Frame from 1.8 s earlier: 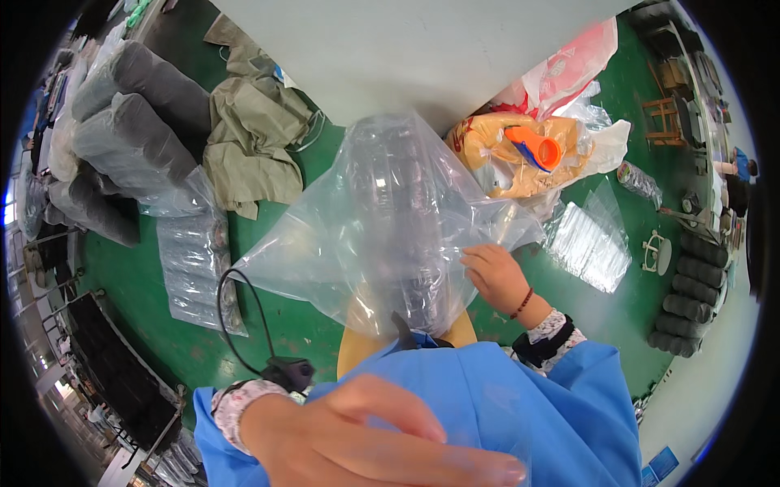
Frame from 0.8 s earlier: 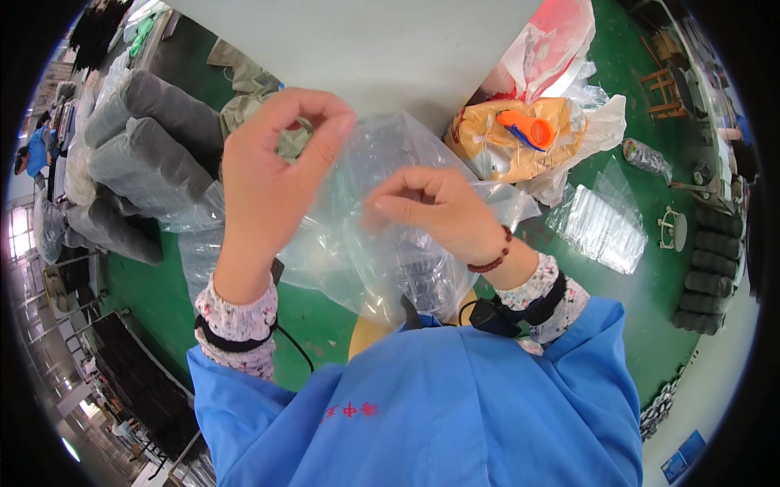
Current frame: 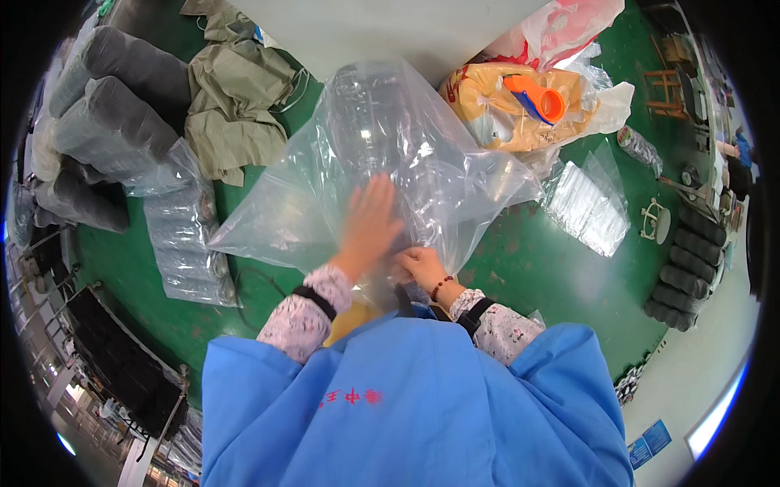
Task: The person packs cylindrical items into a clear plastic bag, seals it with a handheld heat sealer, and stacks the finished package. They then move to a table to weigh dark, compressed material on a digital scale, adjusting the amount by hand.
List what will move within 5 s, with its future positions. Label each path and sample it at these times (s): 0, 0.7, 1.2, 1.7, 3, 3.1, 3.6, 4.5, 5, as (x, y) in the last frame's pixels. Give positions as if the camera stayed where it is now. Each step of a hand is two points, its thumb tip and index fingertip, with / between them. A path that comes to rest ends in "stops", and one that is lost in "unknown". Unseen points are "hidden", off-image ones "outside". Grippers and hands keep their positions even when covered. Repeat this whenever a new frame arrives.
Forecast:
clear plastic bag of dark rolls: (380, 183) (381, 190) (394, 171) (393, 176) (420, 211) (405, 204) (387, 195) (409, 196) (386, 189)
left hand: (398, 229)/(394, 193) (368, 171)/(357, 148) (385, 146)/(378, 138) (429, 245)/(442, 220) (229, 257)/(217, 246) (244, 244)/(239, 237) (231, 244)/(229, 238) (297, 274)/(289, 230) (225, 236)/(218, 225)
right hand: (398, 256)/(394, 261) (419, 273)/(409, 278) (410, 261)/(410, 273) (419, 278)/(427, 294) (568, 184)/(567, 179) (552, 175)/(552, 166) (558, 168)/(562, 167) (323, 237)/(310, 208) (456, 282)/(458, 273)

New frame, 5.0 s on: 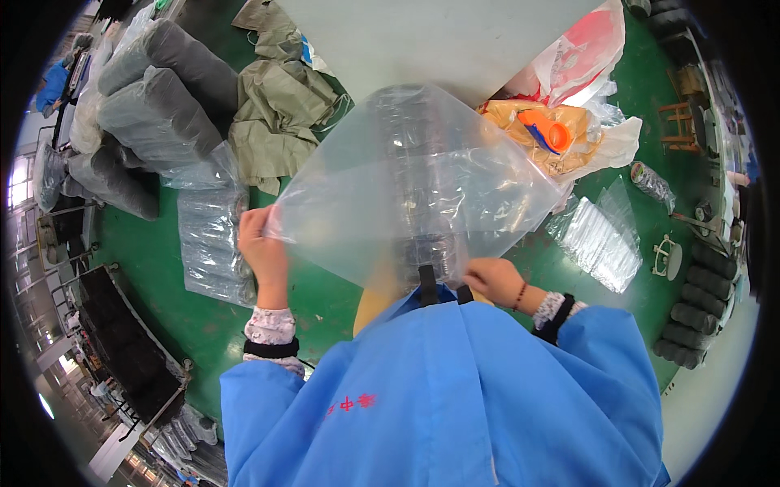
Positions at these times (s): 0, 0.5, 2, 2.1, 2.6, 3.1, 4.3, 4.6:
clear plastic bag of dark rolls: (417, 189) (430, 185) (422, 169) (420, 168) (434, 178) (447, 211) (400, 185) (402, 179)
left hand: (280, 213)/(275, 204) (270, 212)/(266, 211) (441, 122)/(434, 96) (438, 110)/(430, 85) (451, 256)/(468, 245) (513, 201)/(515, 199) (360, 219)/(364, 212) (333, 196)/(327, 179)
right hand: (468, 279)/(471, 272) (551, 186)/(550, 173) (520, 203)/(520, 195) (514, 208)/(512, 196) (517, 211)/(519, 203) (457, 295)/(471, 293) (459, 257)/(458, 247) (430, 160)/(447, 134)

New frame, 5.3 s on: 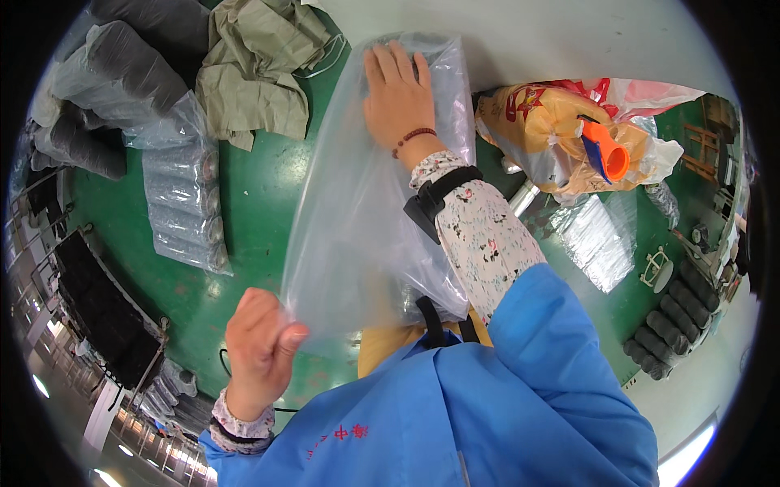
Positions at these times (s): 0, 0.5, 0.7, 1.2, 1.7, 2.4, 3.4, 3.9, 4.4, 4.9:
clear plastic bag of dark rolls: (384, 189) (388, 188) (385, 187) (401, 164) (404, 179) (402, 165) (417, 172) (410, 165) (381, 160) (382, 153)
orange and blue tape dispenser: (603, 152) (603, 152) (603, 152) (603, 152) (603, 152) (603, 152) (603, 152) (573, 187) (447, 225) (435, 206)
left hand: (304, 325)/(286, 328) (333, 342)/(304, 333) (315, 328)/(302, 330) (400, 334)/(395, 329) (503, 290)/(495, 289) (484, 220)/(482, 214) (448, 274)/(462, 245) (458, 267)/(469, 234) (444, 266)/(448, 252) (371, 243)/(387, 239)
right hand: (378, 91)/(375, 55) (373, 84)/(372, 54) (372, 81)/(372, 51) (380, 249)/(373, 213) (371, 242)/(359, 225) (501, 233)/(491, 242) (548, 181)/(563, 177) (572, 203)/(580, 202) (465, 254)/(473, 228) (453, 227)/(456, 210)

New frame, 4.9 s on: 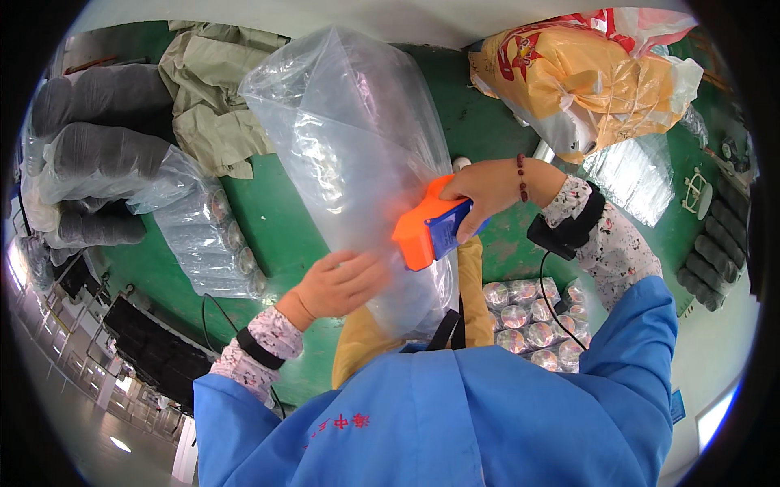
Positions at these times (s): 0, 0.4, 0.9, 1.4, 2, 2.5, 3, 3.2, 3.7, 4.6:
clear plastic bag of dark rolls: (360, 177) (357, 169) (367, 160) (369, 159) (354, 158) (361, 156) (361, 156) (361, 156) (413, 178) (440, 214)
orange and blue tape dispenser: (436, 224) (443, 219) (485, 182) (492, 175) (503, 218) (435, 256) (343, 199) (333, 156) (399, 149) (468, 296)
left hand: (375, 284)/(390, 276) (372, 255)/(381, 251) (426, 263)/(433, 223) (432, 254)/(434, 199) (435, 208)/(420, 171) (338, 241)/(344, 209) (275, 22)/(283, 23) (318, 23)/(320, 22) (381, 41)/(349, 21) (461, 273)/(484, 244)
right hand: (463, 243)/(464, 216) (475, 245)/(476, 201) (484, 201)/(502, 181) (485, 188)/(505, 183) (490, 227)/(509, 225) (442, 300)/(462, 265) (336, 244)/(366, 230) (312, 177)/(336, 179) (408, 194)/(424, 197) (455, 299)/(470, 299)

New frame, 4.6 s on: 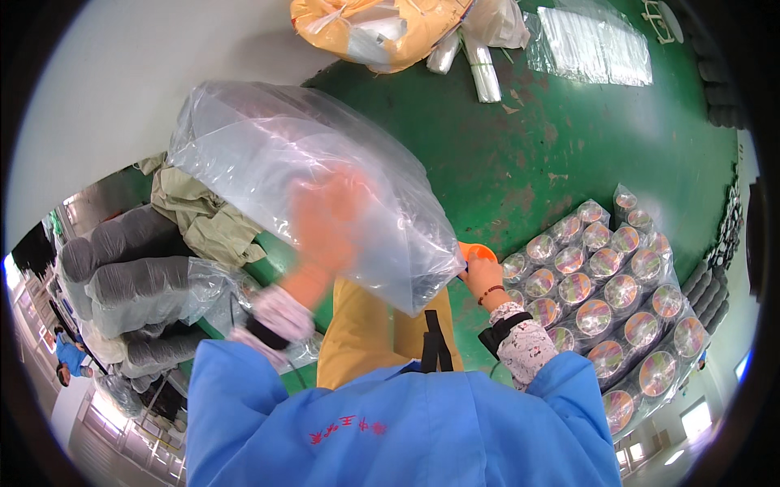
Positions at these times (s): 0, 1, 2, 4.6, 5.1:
clear plastic bag of dark rolls: (319, 189) (277, 172) (363, 224) (594, 454) (595, 453)
orange and blue tape dispenser: (473, 259) outside outside stops
left hand: (368, 229)/(362, 187) (224, 149)/(209, 115) (187, 207)/(193, 193) (615, 474)/(624, 439) (618, 450)/(621, 432)
right hand: (453, 268)/(473, 261) (389, 15)/outside (467, 278)/(446, 269) (633, 457)/(640, 446) (613, 467)/(627, 457)

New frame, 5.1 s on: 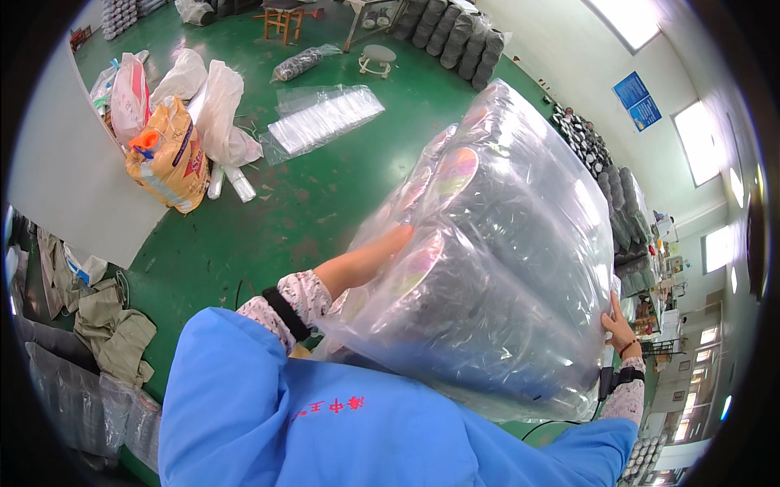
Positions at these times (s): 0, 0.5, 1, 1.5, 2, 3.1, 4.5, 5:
clear plastic bag of dark rolls: (481, 310) (477, 323) (365, 339) hidden hidden hidden hidden hidden
clear plastic bag of dark rolls: (140, 424) (140, 424) (140, 424) (140, 424) (140, 424) (128, 446) (73, 233) (110, 208)
left hand: (413, 231)/(427, 239) (407, 245)/(410, 228) (243, 323)/(254, 312) (178, 419)/(180, 421) (182, 415)/(187, 417) (117, 413)/(125, 427) (77, 235)/(78, 235) (81, 256)/(83, 261)
right hand: (604, 316)/(614, 294) (620, 314)/(630, 287) (372, 188)/(372, 110) (169, 258)/(163, 242) (109, 333)/(108, 328) (114, 411)/(115, 408) (75, 232)/(84, 238) (96, 165)/(105, 164)

